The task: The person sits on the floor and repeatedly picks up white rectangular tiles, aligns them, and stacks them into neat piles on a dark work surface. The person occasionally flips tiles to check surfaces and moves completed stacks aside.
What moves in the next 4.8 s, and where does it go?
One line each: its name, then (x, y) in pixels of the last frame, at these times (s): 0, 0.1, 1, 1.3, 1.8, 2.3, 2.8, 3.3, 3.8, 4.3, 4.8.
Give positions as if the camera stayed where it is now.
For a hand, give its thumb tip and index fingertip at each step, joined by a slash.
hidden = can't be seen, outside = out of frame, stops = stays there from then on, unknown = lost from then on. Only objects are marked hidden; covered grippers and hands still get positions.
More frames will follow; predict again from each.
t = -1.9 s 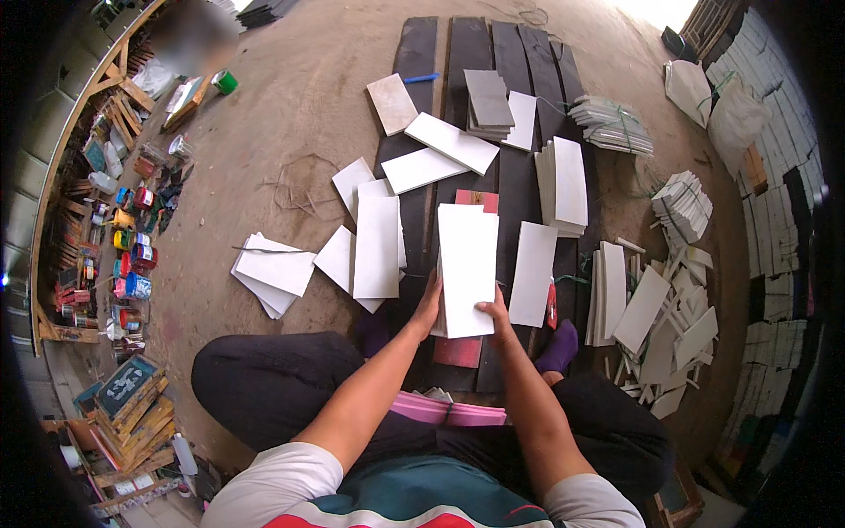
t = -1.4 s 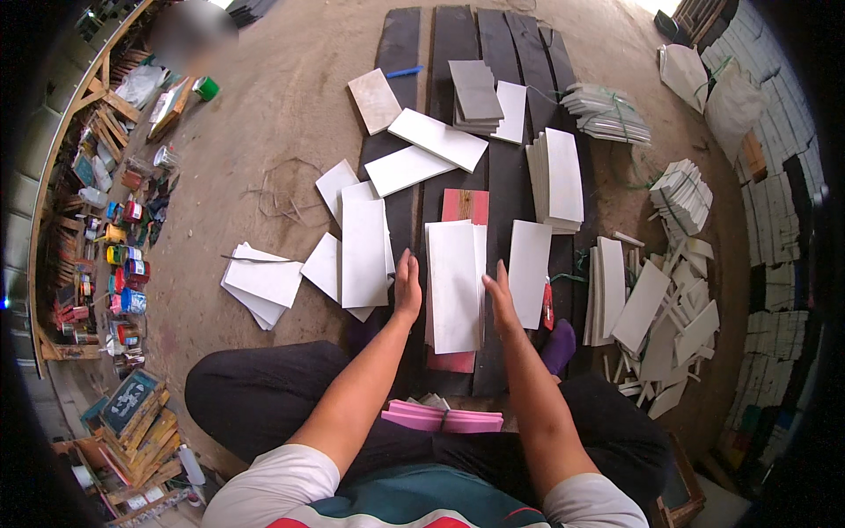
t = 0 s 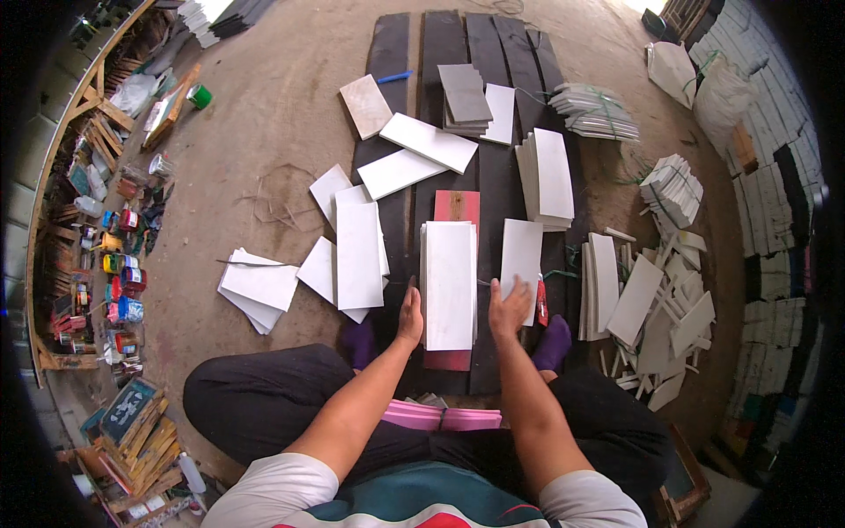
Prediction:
white rectangular tile: (520, 267) (522, 266) (449, 268) (446, 274) (444, 292) (444, 292) hidden hidden hidden hidden hidden
white rectangular tile: (359, 256) (359, 256) (359, 256) (359, 256) (361, 253) (399, 224) (461, 275) (447, 275) stops
white rectangular tile: (353, 195) (353, 195) (353, 195) (353, 195) (353, 195) (353, 195) (353, 195) (353, 195) (365, 234) (380, 229) (372, 223)
left hand: (418, 288)/(412, 280) (422, 283)/(413, 271) (426, 272)/(434, 262) (428, 278)/(435, 266) (379, 285)/(338, 270) (387, 256)/(390, 256) (410, 270)/(417, 266) (415, 276)/(414, 274) (379, 269)/(360, 267) (402, 253)/(383, 270) (387, 240)/(374, 249)
right hand: (489, 285)/(518, 275) (497, 288)/(535, 270) (433, 310)/(461, 276) (436, 313)/(459, 282) (438, 300)/(465, 275) (405, 263)/(447, 221) (434, 286)/(469, 247) (425, 290)/(455, 254) (434, 288)/(465, 262) (436, 282)/(462, 256) (435, 282)/(458, 258)

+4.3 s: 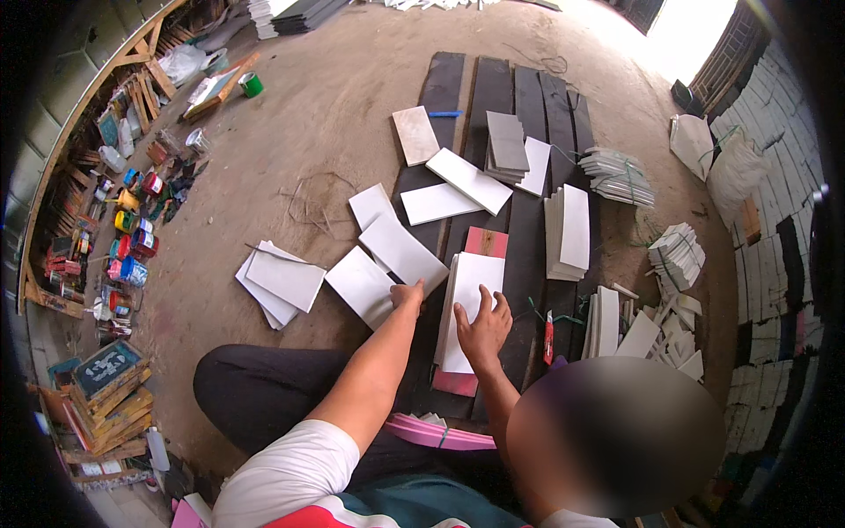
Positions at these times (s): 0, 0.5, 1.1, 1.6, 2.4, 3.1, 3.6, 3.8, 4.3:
white rectangular tile: (403, 253) (396, 246) (478, 237) (477, 295) (473, 315) stops
white rectangular tile: (372, 209) (372, 209) (372, 209) (372, 209) (372, 209) (389, 215) (392, 214) (384, 218) (454, 258)
left hand: (422, 279)/(400, 292) (410, 264)/(395, 270) (464, 290)/(458, 277) (441, 290)/(443, 289) (418, 273)/(404, 270) (397, 260)/(364, 257) (397, 260)/(364, 257) (382, 247)/(370, 252) (405, 245)/(404, 229)
right hand: (459, 307)/(486, 287) (458, 308)/(481, 289) (448, 264)/(498, 219) (450, 314)/(484, 283) (455, 305)/(495, 283) (460, 306)/(492, 286) (462, 309)/(489, 288) (457, 303)/(483, 280) (465, 276)/(455, 228)

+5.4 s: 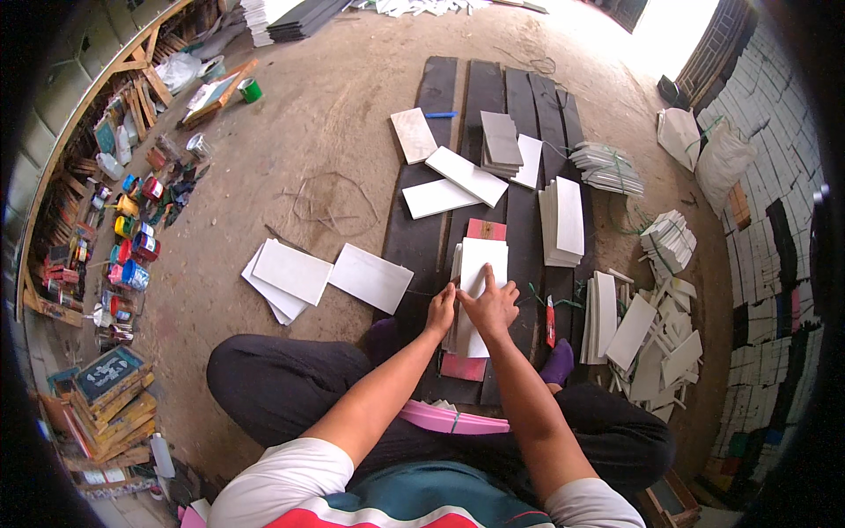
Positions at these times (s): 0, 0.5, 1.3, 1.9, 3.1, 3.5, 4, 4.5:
white rectangular tile: (466, 176) (466, 176) (463, 174) (476, 170) (478, 326) hidden hidden hidden
white rectangular tile: (440, 198) (440, 198) (436, 201) (399, 195) (420, 209) (487, 276) (483, 282) (483, 294)
left hand: (452, 282)/(457, 284) (440, 275)/(449, 276) (420, 220)/(402, 232) (374, 218)/(360, 228) (378, 201)/(380, 199) (444, 244)/(441, 243) (462, 279)/(457, 268) (444, 268)/(425, 243)
right hand: (459, 296)/(492, 266) (460, 286)/(495, 264) (453, 202)/(463, 168) (463, 196)/(486, 163) (441, 272)/(451, 208) (463, 292)/(490, 249) (456, 302)/(484, 268) (466, 237)/(496, 213)

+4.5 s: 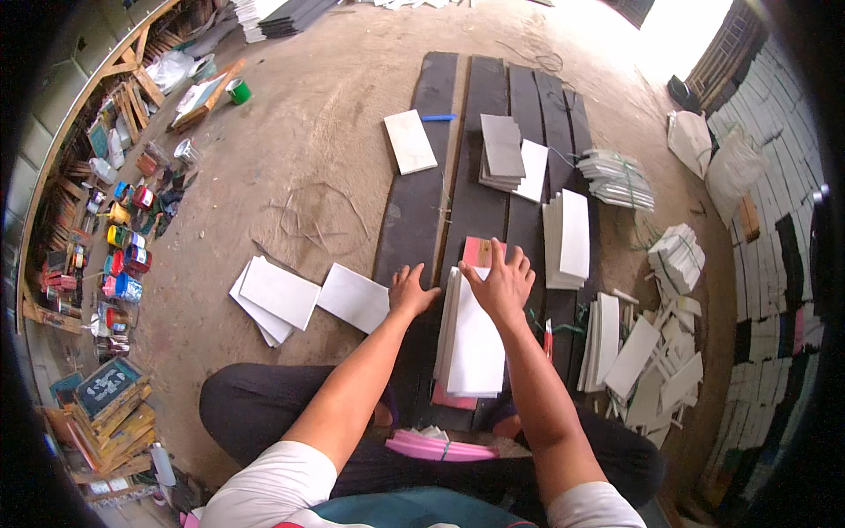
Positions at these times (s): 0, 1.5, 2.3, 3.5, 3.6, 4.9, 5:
stained beige tile: (409, 141) (462, 166) (479, 318) (473, 336) stops
white rectangular tile: (532, 170) (532, 170) (532, 170) (532, 170) (532, 170) (546, 179) (538, 187)
left hand: (438, 291)/(420, 263) (399, 263)/(410, 232) (456, 304)/(448, 283) (484, 346)/(489, 298) (483, 348)/(489, 300) (474, 331)/(472, 294) (438, 280)/(455, 270)
right hand: (461, 267)/(496, 239) (454, 215)/(487, 184) (454, 370)/(490, 342) (508, 290)/(523, 288) (510, 283)/(523, 283) (541, 207)/(564, 197) (539, 222)/(559, 207)

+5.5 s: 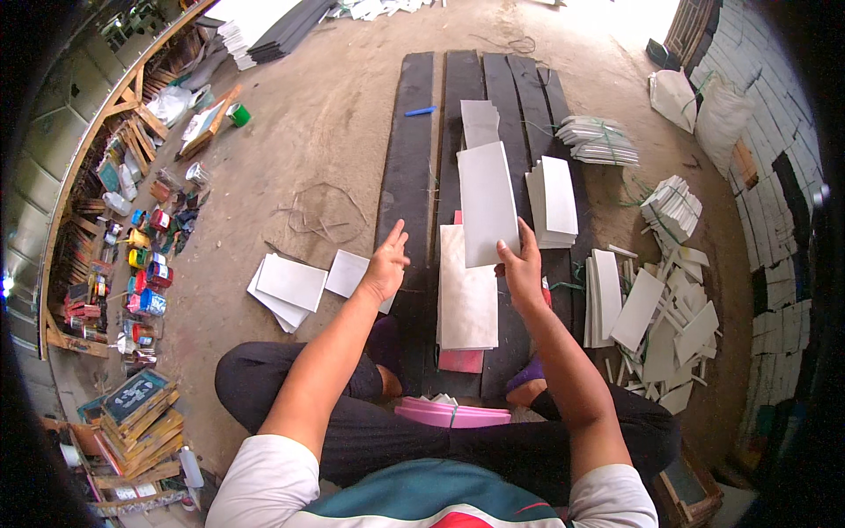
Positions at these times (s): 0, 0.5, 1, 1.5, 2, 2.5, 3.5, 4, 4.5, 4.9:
white rectangular tile: (488, 205) (420, 232) (481, 261) (471, 283) stops
tile bundle tied with green string: (597, 140) (597, 140) (597, 140) (597, 140) (597, 140) (597, 140) (599, 141) (599, 142) (559, 128) (508, 120)
left hand: (402, 245)/(402, 222) (361, 220)/(395, 219) (462, 262)/(453, 249) (457, 292)/(446, 269) (457, 299)/(441, 274) (460, 296)/(462, 270) (475, 321)/(476, 296) (476, 317)/(474, 296) (489, 298)/(496, 265) (432, 128)/(449, 151)
right hand: (501, 241)/(517, 219) (440, 270)/(452, 240) (506, 247)/(513, 229) (492, 273)/(502, 257) (489, 278)/(500, 261) (487, 264)/(497, 254) (591, 157)/(587, 169) (601, 175)/(594, 177) (589, 194)/(575, 185) (565, 203)/(545, 180)

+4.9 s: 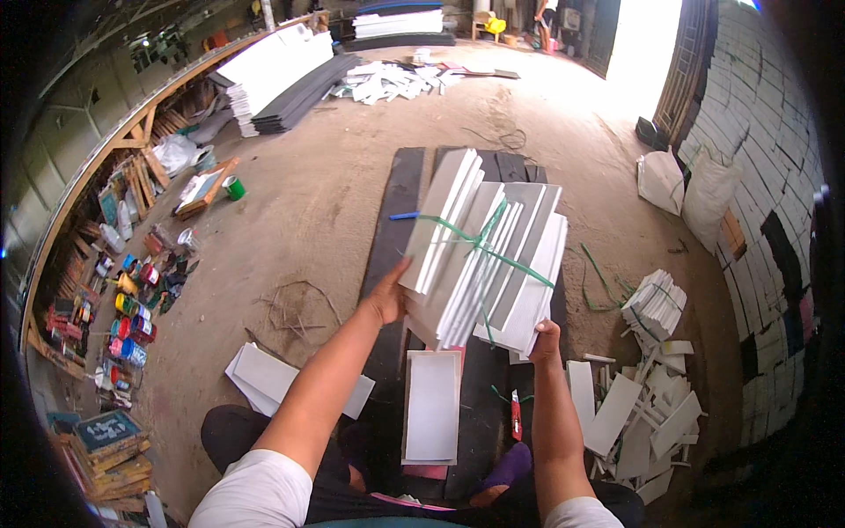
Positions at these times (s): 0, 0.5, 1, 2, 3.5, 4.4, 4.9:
tile bundle tied with green string: (481, 253) (489, 264) (482, 295) (478, 305) (477, 313) (493, 303) (493, 303)
white rectangular tile: (440, 219) (446, 235) (451, 269) (444, 297) (427, 313) (409, 300) (422, 290)
left hand: (406, 254)/(425, 271) (424, 268)/(433, 270) (432, 286)/(425, 280) (411, 337)/(416, 296) (417, 328)/(411, 303) (327, 356)/(319, 357) (298, 389)/(274, 402)
right hand: (538, 326)/(520, 299) (522, 318)/(519, 300) (509, 335)/(515, 328) (481, 265)/(483, 269) (560, 349)/(576, 356) (439, 313)/(446, 279) (446, 305)/(457, 285)

